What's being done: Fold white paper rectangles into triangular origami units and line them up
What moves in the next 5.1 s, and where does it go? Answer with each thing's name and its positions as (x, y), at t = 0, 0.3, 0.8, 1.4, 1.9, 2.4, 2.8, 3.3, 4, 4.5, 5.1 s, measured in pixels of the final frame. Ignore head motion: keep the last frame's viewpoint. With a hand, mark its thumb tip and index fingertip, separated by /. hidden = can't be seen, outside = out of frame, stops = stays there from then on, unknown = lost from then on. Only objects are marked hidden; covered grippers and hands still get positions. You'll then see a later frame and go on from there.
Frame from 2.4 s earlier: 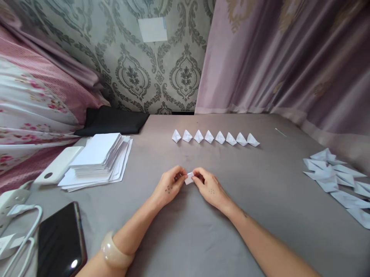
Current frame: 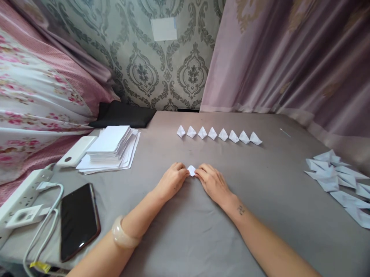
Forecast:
left hand: (188, 174)/(191, 176) (189, 171)/(189, 174) (188, 170)/(187, 174) (188, 171)/(187, 168) (189, 172)/(188, 171) (193, 174)/(191, 176) (193, 175)/(191, 178) (193, 173)/(190, 176) (190, 172)/(192, 172) (192, 172)/(194, 171) (186, 171)/(187, 172)
right hand: (196, 174)/(194, 176) (197, 171)/(194, 174) (196, 171)/(197, 174) (197, 172)/(198, 172) (196, 173)/(195, 173) (193, 172)/(195, 173) (189, 176)/(193, 185) (191, 173)/(191, 174) (195, 172)/(191, 170) (194, 172)/(191, 171) (199, 170)/(195, 170)

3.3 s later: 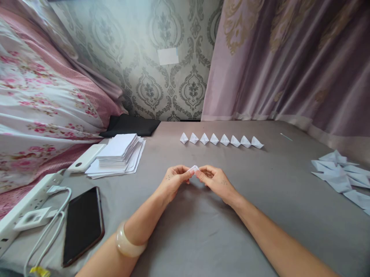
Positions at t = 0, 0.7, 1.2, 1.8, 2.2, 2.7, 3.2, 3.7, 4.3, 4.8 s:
small folded white paper boat: (194, 169) (195, 172) (196, 174) (197, 174) (196, 174) (197, 175) (187, 168) (190, 172) (195, 180) (195, 181)
left hand: (196, 171)/(193, 175) (194, 173)/(196, 174) (196, 173)/(198, 173) (189, 172)/(190, 174) (185, 176)/(195, 175) (188, 175)/(189, 180) (186, 168)/(182, 155) (192, 174)/(190, 169) (199, 178)/(196, 176) (198, 180)/(200, 179)
right hand: (195, 172)/(195, 174) (198, 173)/(194, 172) (198, 173)/(194, 173) (202, 172)/(198, 172) (207, 174)/(198, 174) (207, 174)/(206, 179) (196, 182)/(188, 178) (195, 178)/(192, 184) (199, 175)/(194, 174) (201, 175)/(193, 172)

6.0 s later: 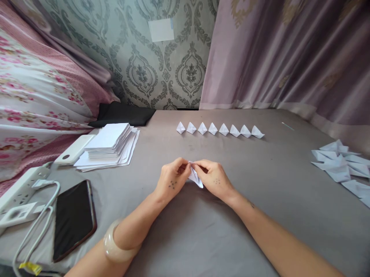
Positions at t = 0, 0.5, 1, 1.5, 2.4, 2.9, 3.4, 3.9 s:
small folded white paper boat: (194, 176) (194, 174) (189, 163) (197, 171) (192, 179) (192, 178) (190, 177) (183, 168)
left hand: (190, 166)/(190, 169) (185, 170)/(191, 167) (186, 167)/(185, 165) (196, 170)/(194, 169) (189, 169)/(192, 171) (188, 168)/(190, 170) (188, 167)/(191, 167) (181, 161)/(182, 161)
right hand: (194, 166)/(188, 168) (197, 170)/(192, 176) (192, 169)/(192, 161) (198, 168)/(197, 175) (194, 169)/(188, 173) (193, 170)/(190, 177) (192, 174)/(187, 175) (185, 179)/(183, 176)

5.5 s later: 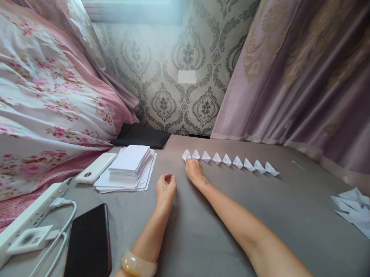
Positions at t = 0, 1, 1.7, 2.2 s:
right hand: (187, 162)/(185, 164) (190, 174)/(188, 164) (212, 204)/(205, 198) (212, 204)/(205, 198)

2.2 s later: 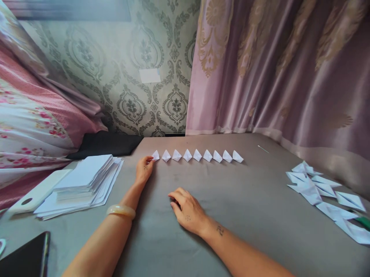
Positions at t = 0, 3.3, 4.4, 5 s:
white paper sheet: (85, 171) hidden (179, 202) (179, 206)
right hand: (174, 204)/(167, 199) (175, 230)/(176, 235) (197, 200)/(191, 188) (202, 214)/(184, 211)

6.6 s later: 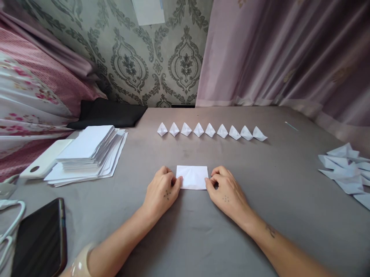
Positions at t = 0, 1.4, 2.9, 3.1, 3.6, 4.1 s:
left hand: (180, 177)/(175, 188) (180, 185)/(186, 182) (176, 183)/(184, 178) (182, 188)/(187, 185) (183, 186)/(184, 186) (181, 184)/(185, 183)
right hand: (209, 179)/(213, 190) (191, 206)/(185, 187) (206, 185)/(200, 186) (204, 188)/(199, 188) (200, 186)/(199, 190) (202, 190)/(195, 188)

